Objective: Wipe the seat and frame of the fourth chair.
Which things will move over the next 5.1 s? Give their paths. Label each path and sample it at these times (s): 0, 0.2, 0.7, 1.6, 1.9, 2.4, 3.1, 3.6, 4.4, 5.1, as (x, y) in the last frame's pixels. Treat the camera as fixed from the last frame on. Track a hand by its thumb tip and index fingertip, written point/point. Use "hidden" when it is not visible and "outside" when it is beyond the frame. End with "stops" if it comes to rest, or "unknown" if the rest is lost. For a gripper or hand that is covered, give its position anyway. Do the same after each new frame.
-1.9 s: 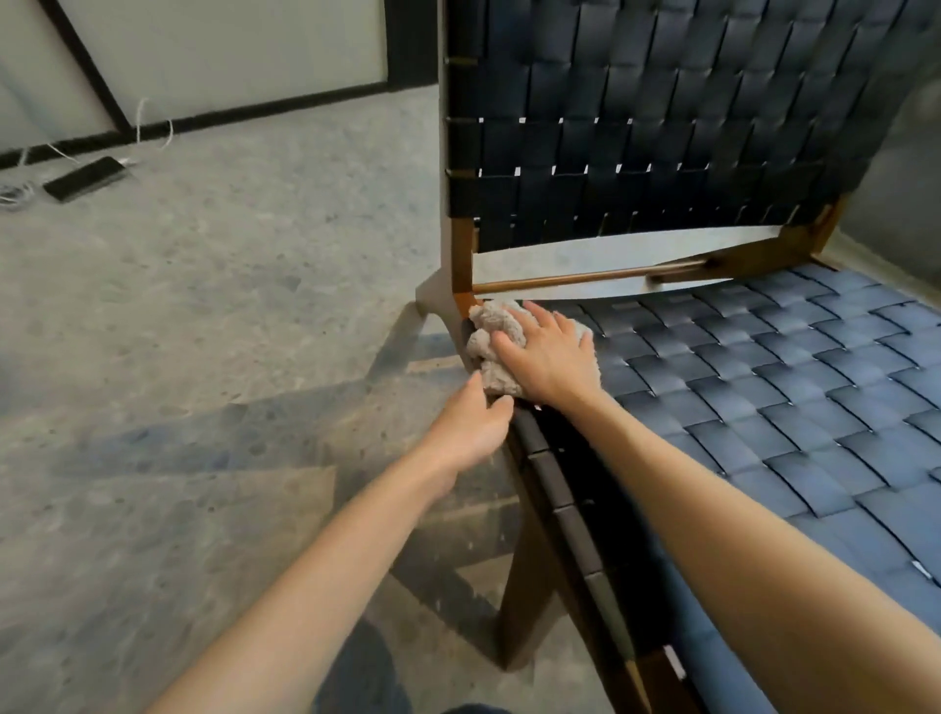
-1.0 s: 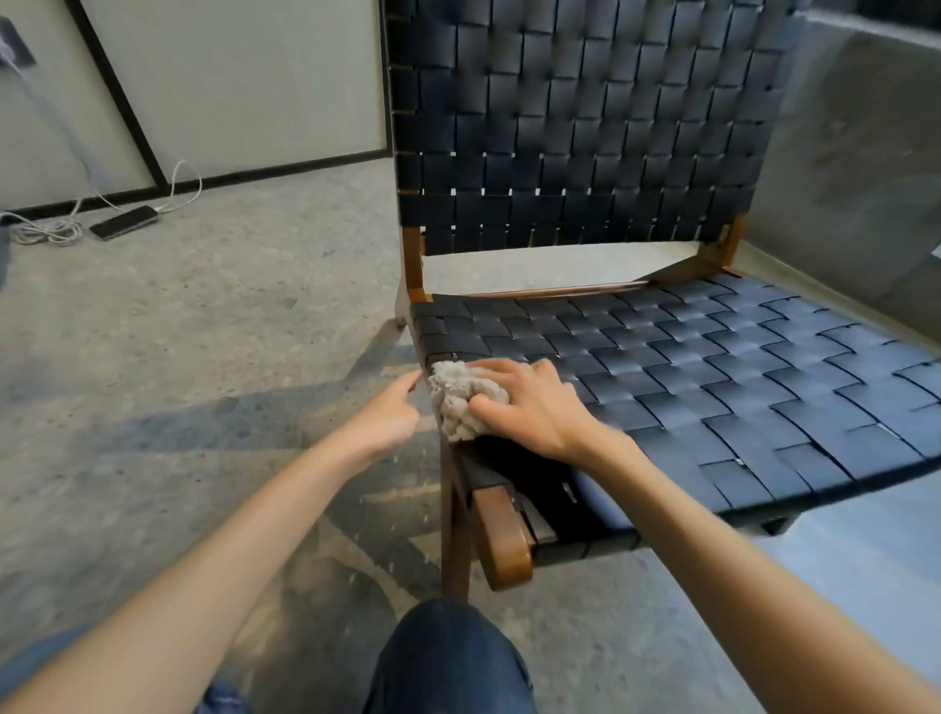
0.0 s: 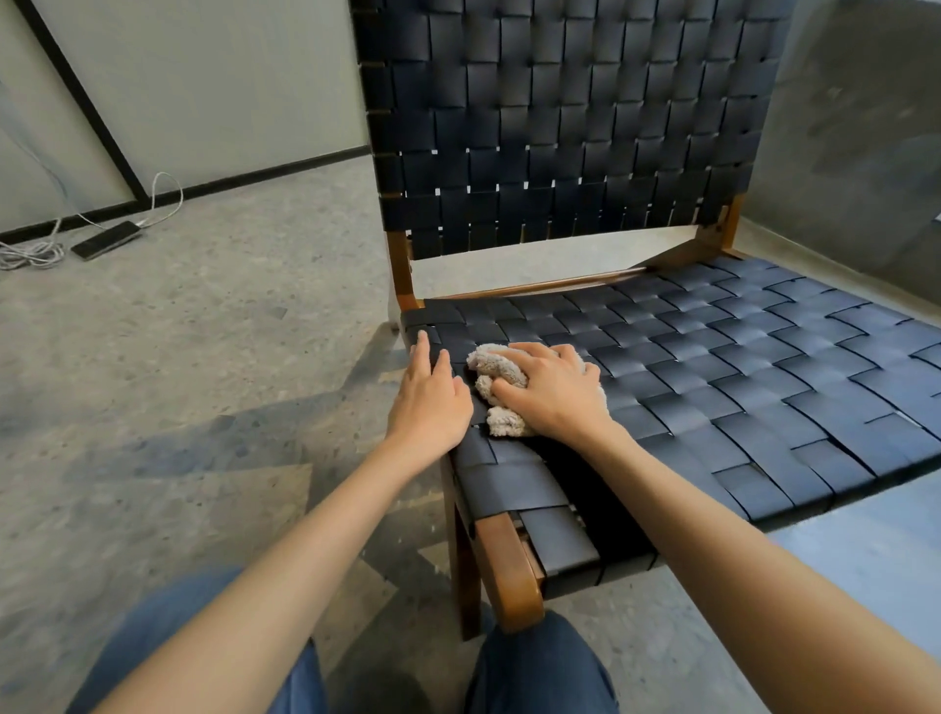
fluffy beige cleaning cloth: (518, 386) (496, 360) (454, 316) (557, 305) (471, 317) (607, 323) (594, 356) (493, 393) (553, 447) (695, 449)
left hand: (457, 372)/(440, 341) (447, 351)/(425, 323) (438, 329)/(409, 306) (449, 327)/(440, 311) (447, 328)/(432, 311) (500, 357)/(477, 330) (509, 413)/(487, 382) (490, 432)/(460, 400) (498, 465)/(479, 424) (510, 486)/(506, 451)
right hand: (496, 379)/(490, 350) (479, 349)/(474, 324) (436, 304)/(431, 287) (542, 298)/(541, 289) (454, 297)/(447, 287) (605, 314)/(600, 304) (594, 351)/(592, 343) (471, 383)/(458, 358) (534, 431)/(511, 408) (678, 438)/(652, 400)

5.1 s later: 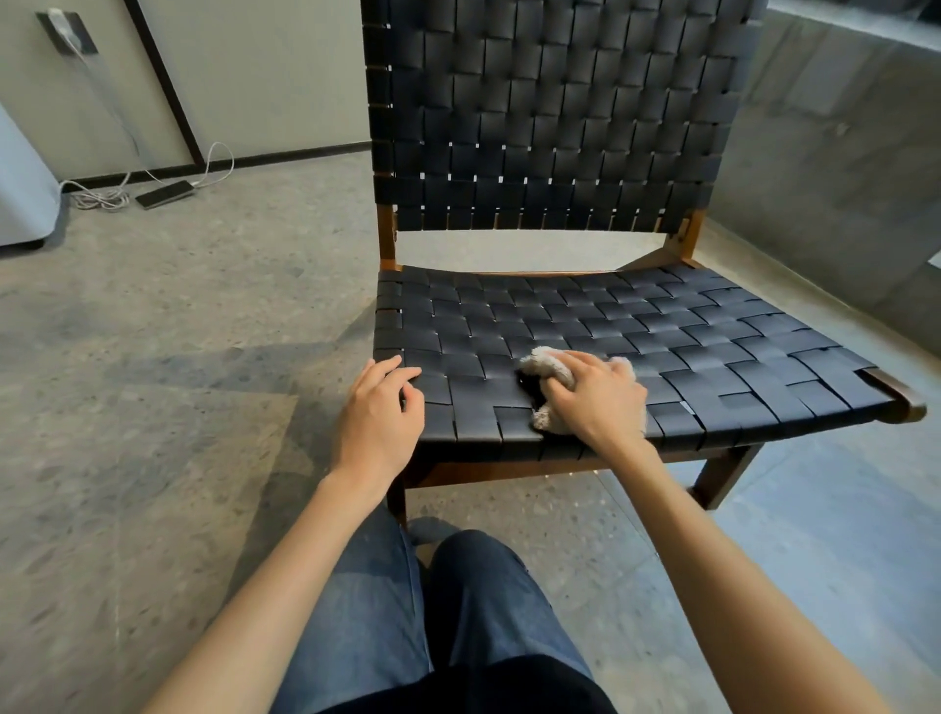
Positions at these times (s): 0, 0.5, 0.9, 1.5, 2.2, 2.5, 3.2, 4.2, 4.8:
fluffy beige cleaning cloth: (565, 389) (481, 413) (595, 410) (667, 397) (671, 381) (678, 372) (654, 350) (687, 317) (657, 302)
left hand: (405, 383)/(413, 364) (398, 381)/(409, 362) (428, 387)/(432, 364) (569, 366)/(561, 342) (589, 344)/(578, 327) (587, 345)/(578, 327) (581, 341)/(570, 321) (566, 321)/(558, 299) (556, 309)/(547, 289)
right hand: (550, 376)/(541, 349) (460, 403)/(461, 386) (565, 389)/(561, 374) (643, 375)/(643, 371) (653, 352)/(642, 355) (663, 345)/(655, 339) (632, 326)/(624, 332) (675, 296)/(669, 304) (645, 289)/(641, 280)

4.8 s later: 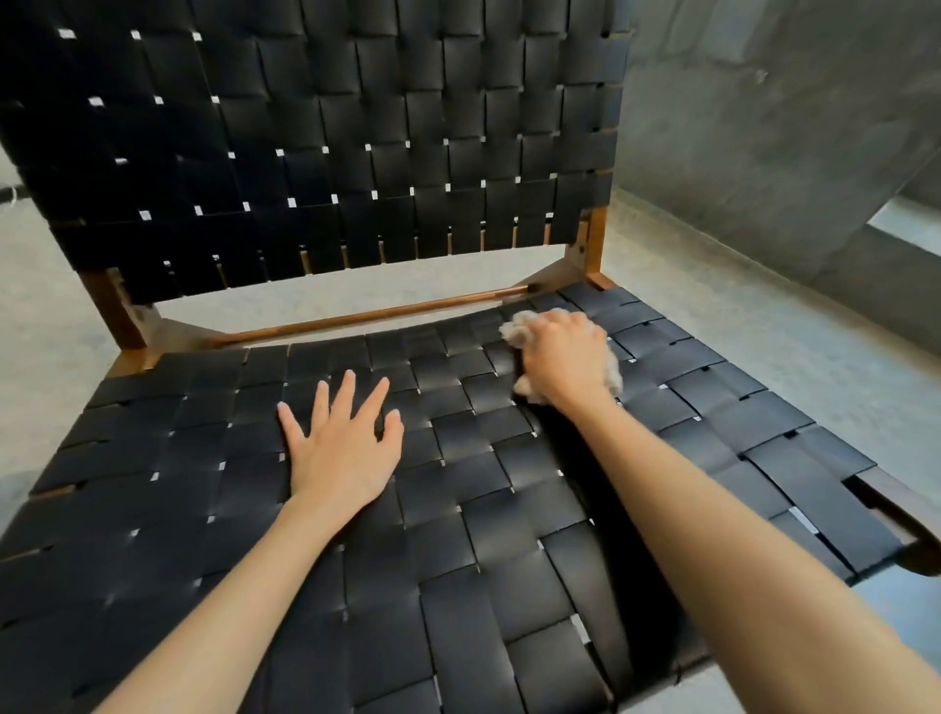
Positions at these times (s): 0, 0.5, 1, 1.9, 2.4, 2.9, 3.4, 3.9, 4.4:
fluffy beige cleaning cloth: (553, 356) (546, 314) (476, 331) (709, 409) (701, 517) (551, 359) (507, 356) (630, 542) (533, 527)
left hand: (391, 407)/(382, 368) (397, 400)/(382, 357) (396, 398)/(376, 358) (406, 437)/(389, 397) (436, 494)/(416, 439) (451, 456)/(442, 406) (450, 455)/(440, 407) (422, 485)/(420, 436) (366, 487)/(365, 435)
right hand: (533, 342)/(529, 325) (527, 292)/(526, 295) (448, 307)/(452, 310) (691, 395)/(682, 385) (661, 479)/(643, 452) (524, 342)/(514, 328) (474, 339)/(464, 332) (573, 527)/(547, 507) (472, 502)/(452, 479)

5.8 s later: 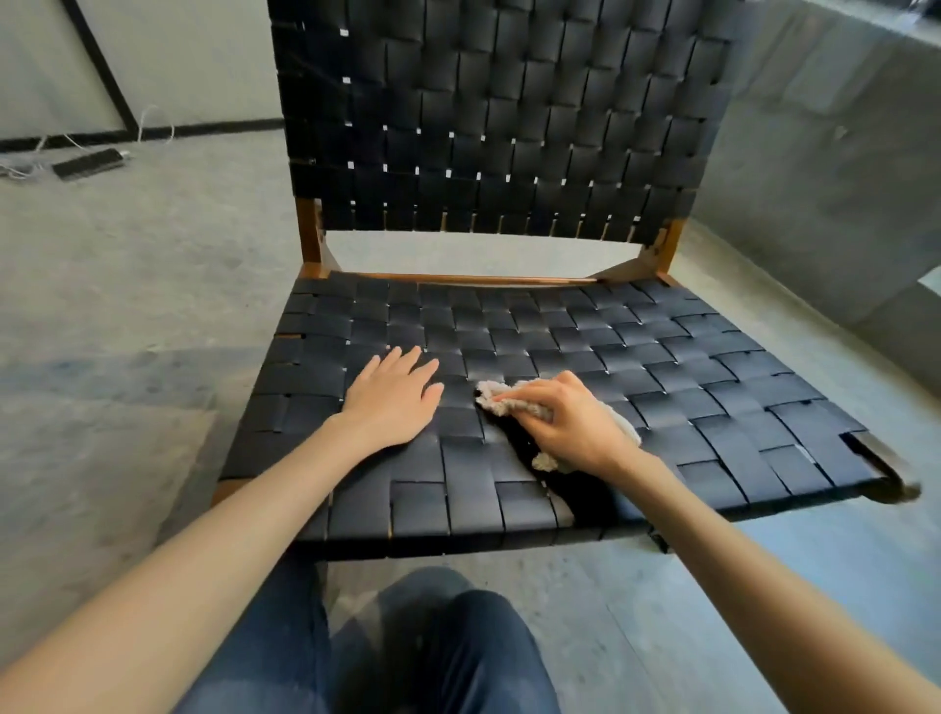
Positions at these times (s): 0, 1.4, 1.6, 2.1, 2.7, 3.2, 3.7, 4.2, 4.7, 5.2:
fluffy beige cleaning cloth: (550, 421) (412, 315) (416, 350) (369, 474) (355, 337) (339, 296) (314, 378) (261, 538) (249, 565) (291, 548)
left hand: (437, 380)/(435, 353) (363, 345)/(351, 314) (346, 334)/(343, 318) (277, 388)/(282, 356) (273, 363)/(266, 336) (278, 358)/(267, 329) (249, 382)/(255, 364) (186, 486)/(223, 461) (142, 520)/(183, 467) (36, 557)/(85, 502)
right hand: (515, 410)/(494, 404) (383, 298)/(377, 297) (386, 333)/(373, 334) (326, 475)/(301, 454) (322, 315)/(316, 301) (306, 270)/(303, 274) (274, 351)/(267, 352) (185, 536)/(190, 502) (232, 619)/(169, 555) (195, 546)/(201, 563)

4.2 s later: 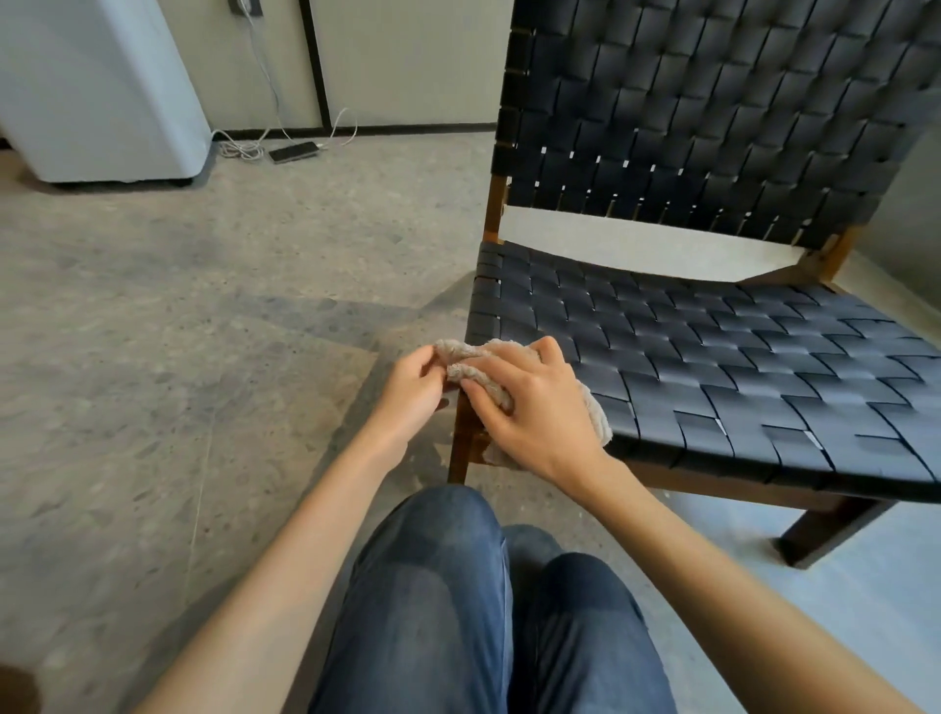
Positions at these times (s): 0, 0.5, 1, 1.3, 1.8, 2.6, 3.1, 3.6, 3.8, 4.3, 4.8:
fluffy beige cleaning cloth: (512, 395) (502, 412) (518, 416) (526, 428) (562, 419) outside outside outside outside (769, 602) (616, 559)
left hand: (443, 358)/(469, 346) (421, 371)/(446, 342) (374, 371)/(391, 349) (383, 367)/(400, 344) (492, 383)/(499, 338) (819, 470)/(844, 431) (811, 472)/(844, 433) (810, 475)/(843, 432) (810, 479)/(856, 434) (759, 591)/(763, 532) (576, 514)/(577, 501)
right hand: (470, 376)/(459, 362) (481, 451)/(456, 388) (454, 397)/(459, 408) (448, 366)/(469, 373) (560, 465)/(544, 388) outside outside outside outside (817, 551)/(826, 559) (687, 582)/(699, 545)

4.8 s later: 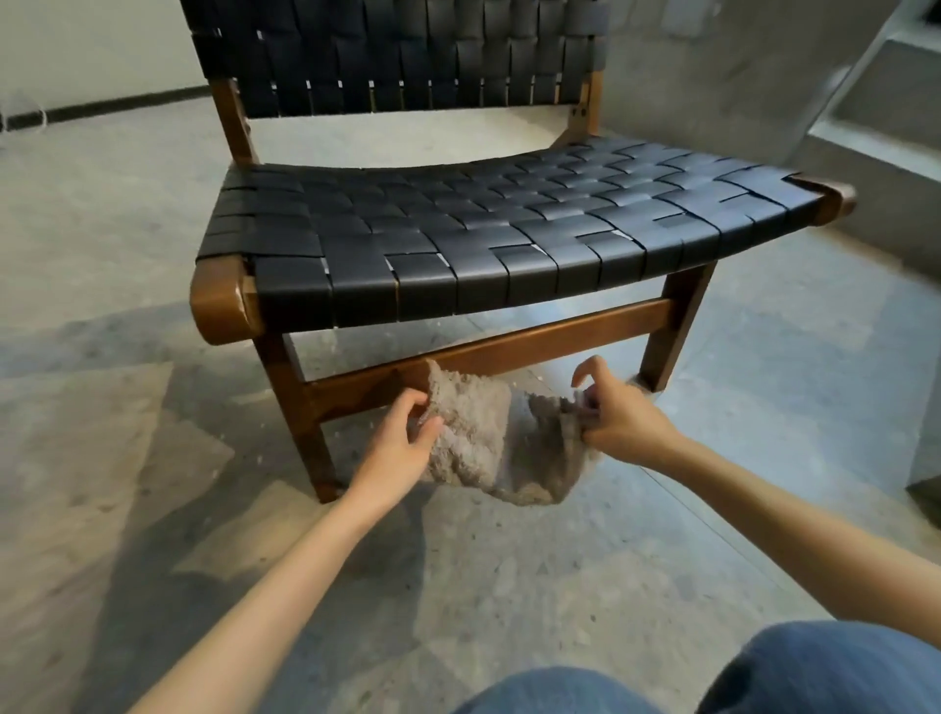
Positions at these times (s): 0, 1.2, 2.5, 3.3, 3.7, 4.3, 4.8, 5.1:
fluffy beige cleaning cloth: (500, 439) (420, 493) (394, 400) (494, 374) (616, 330) (559, 348) (411, 393) (402, 399)
left hand: (442, 412)/(438, 398) (383, 444)/(378, 440) (348, 406)/(319, 348) (478, 375)/(461, 329) (591, 333)/(605, 293) (547, 368)/(562, 312) (370, 423)/(361, 355) (364, 410)/(355, 359)
right hand: (573, 430)/(568, 388) (447, 465)/(433, 426) (409, 392)/(397, 335) (504, 382)/(512, 334) (641, 337)/(634, 302) (578, 346)/(569, 307) (435, 384)/(423, 344) (396, 413)/(401, 342)

